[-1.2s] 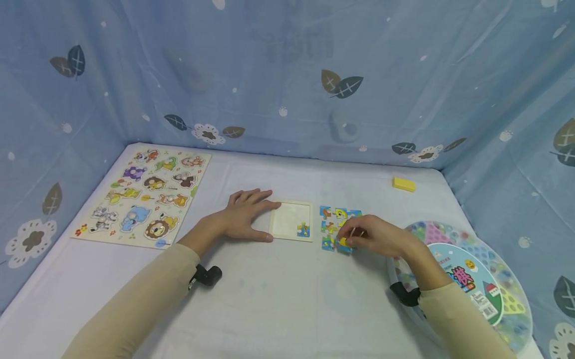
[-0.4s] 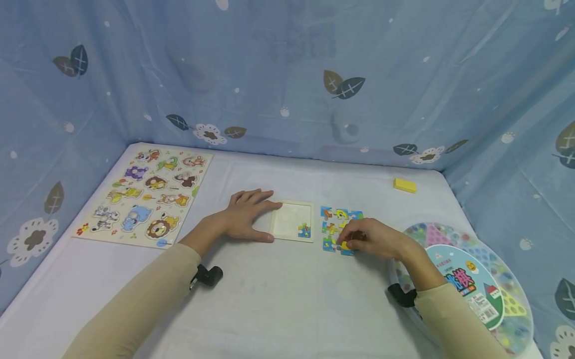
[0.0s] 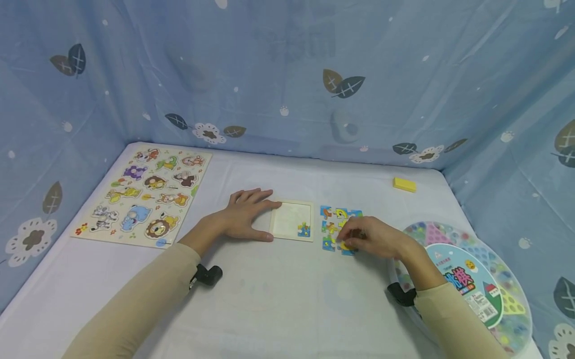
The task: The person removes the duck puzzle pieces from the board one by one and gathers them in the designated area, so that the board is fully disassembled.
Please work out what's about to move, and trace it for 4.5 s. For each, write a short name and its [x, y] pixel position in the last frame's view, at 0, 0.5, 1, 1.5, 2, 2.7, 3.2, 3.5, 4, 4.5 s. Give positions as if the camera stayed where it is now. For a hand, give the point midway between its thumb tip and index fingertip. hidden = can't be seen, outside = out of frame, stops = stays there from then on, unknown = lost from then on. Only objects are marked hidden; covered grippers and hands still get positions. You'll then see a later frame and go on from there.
blue and yellow duck puzzle corner piece: [304, 230] [304, 230] [304, 230] [304, 230] [303, 231] [303, 231] [304, 230] [304, 230] [311, 230] [328, 229]
right hand: [345, 245] [333, 234] [318, 227] [305, 226] [302, 233] [302, 231] [303, 229] [304, 227] [313, 227] [330, 225]

